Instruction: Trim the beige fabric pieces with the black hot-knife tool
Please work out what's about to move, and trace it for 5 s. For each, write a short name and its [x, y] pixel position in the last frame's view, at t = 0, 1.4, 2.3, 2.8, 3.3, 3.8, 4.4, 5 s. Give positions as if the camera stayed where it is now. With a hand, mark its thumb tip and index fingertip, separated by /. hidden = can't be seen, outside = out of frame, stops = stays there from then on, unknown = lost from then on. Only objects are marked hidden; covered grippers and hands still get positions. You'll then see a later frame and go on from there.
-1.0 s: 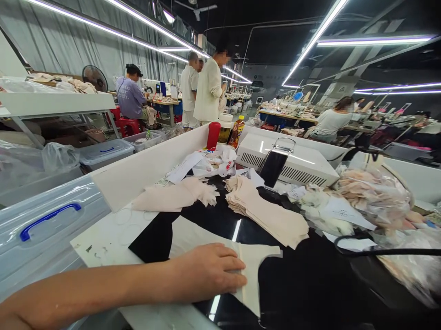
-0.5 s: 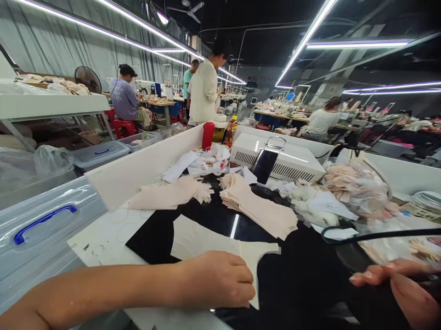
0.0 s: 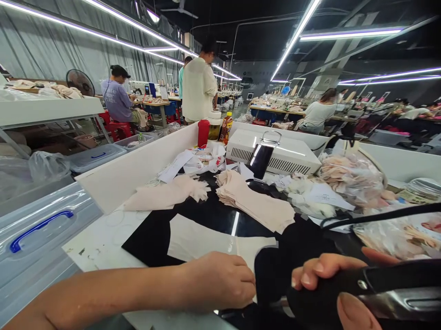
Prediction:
black hot-knife tool: [376, 298] [356, 292] [353, 290] [352, 288] [352, 286] [355, 285] [348, 281] [344, 279]
left hand: [252, 297]/[241, 296] [251, 295]/[243, 295] [246, 291]/[245, 293] [248, 293]/[249, 291] stops
right hand: [333, 283]/[352, 253] [311, 274]/[334, 252] [313, 276]/[336, 253] [315, 277]/[336, 252] [314, 275]/[336, 251] [318, 268]/[340, 246] [307, 262]/[334, 248] [306, 265]/[330, 249]

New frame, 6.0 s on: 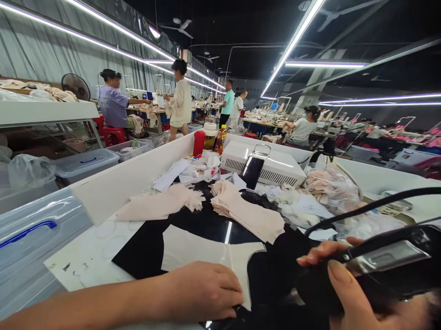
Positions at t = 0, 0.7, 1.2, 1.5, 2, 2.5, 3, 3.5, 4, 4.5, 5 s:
black hot-knife tool: [372, 270] [384, 268] [380, 267] [381, 268] [382, 268] [380, 268] [385, 279] [400, 293] [377, 274] [372, 272] [379, 275]
beige fabric piece: [212, 257] [204, 269] [200, 268] [200, 268] [200, 267] [200, 268] [201, 269] [210, 278] stops
left hand: [241, 322]/[243, 307] [271, 325]/[270, 309] [267, 321]/[272, 297] [268, 322]/[271, 297] [267, 321]/[269, 297] [269, 324]/[271, 296] [266, 320]/[270, 294] [254, 313]/[254, 297] stops
right hand: [320, 255]/[343, 249] [333, 255]/[352, 252] [323, 257]/[345, 250] [326, 256]/[348, 250] [329, 254]/[350, 251] [327, 253]/[347, 250] [328, 259]/[347, 256] [337, 269]/[358, 265] [324, 256]/[350, 250] [320, 254]/[348, 249] [326, 255]/[347, 251]

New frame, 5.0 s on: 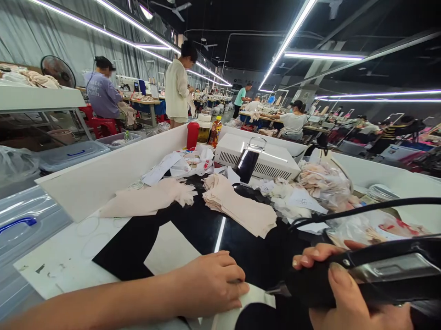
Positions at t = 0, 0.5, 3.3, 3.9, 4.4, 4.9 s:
black hot-knife tool: [372, 273] [370, 279] outside [377, 313] [367, 296] [347, 277]
left hand: [245, 308]/[243, 291] [245, 307]/[242, 291] outside/[237, 292] [245, 319]/[252, 306] [247, 323]/[250, 308] [249, 321]/[248, 303]
right hand: [318, 252]/[339, 247] [315, 263]/[340, 253] [332, 308]/[358, 290] unknown

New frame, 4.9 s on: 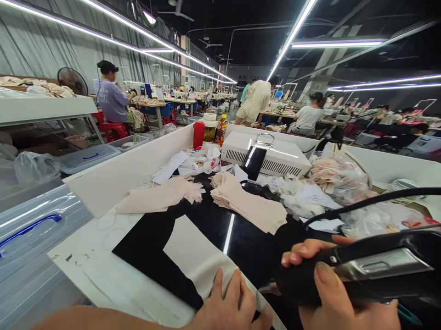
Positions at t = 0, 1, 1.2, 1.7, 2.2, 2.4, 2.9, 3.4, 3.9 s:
black hot-knife tool: [358, 269] [324, 242] [325, 243] [325, 246] [357, 270] [360, 272] [362, 277] [347, 262] [336, 248]
left hand: [259, 315]/[258, 297] [256, 313]/[252, 297] [259, 310]/[251, 291] [256, 310]/[249, 293] [259, 300]/[255, 298] [258, 306]/[259, 301] [258, 317]/[251, 290] [246, 295]/[245, 299] [246, 301]/[242, 296]
right hand: [309, 252]/[335, 245] [282, 231]/[306, 222] [281, 234]/[308, 225] [283, 236]/[309, 226] [305, 253]/[330, 246] [307, 255]/[327, 248] [312, 260]/[332, 251] [296, 246]/[317, 237] [287, 236]/[306, 230]

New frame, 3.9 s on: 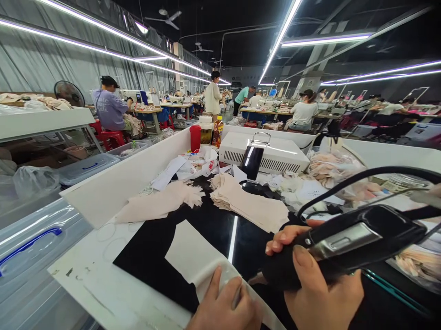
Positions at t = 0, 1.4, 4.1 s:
black hot-knife tool: [338, 246] [331, 244] [346, 300]
left hand: [253, 306]/[249, 302] [252, 314]/[250, 303] [246, 324]/[248, 317]
right hand: [287, 237]/[306, 228] [289, 238]/[306, 228] [355, 294]/[329, 278]

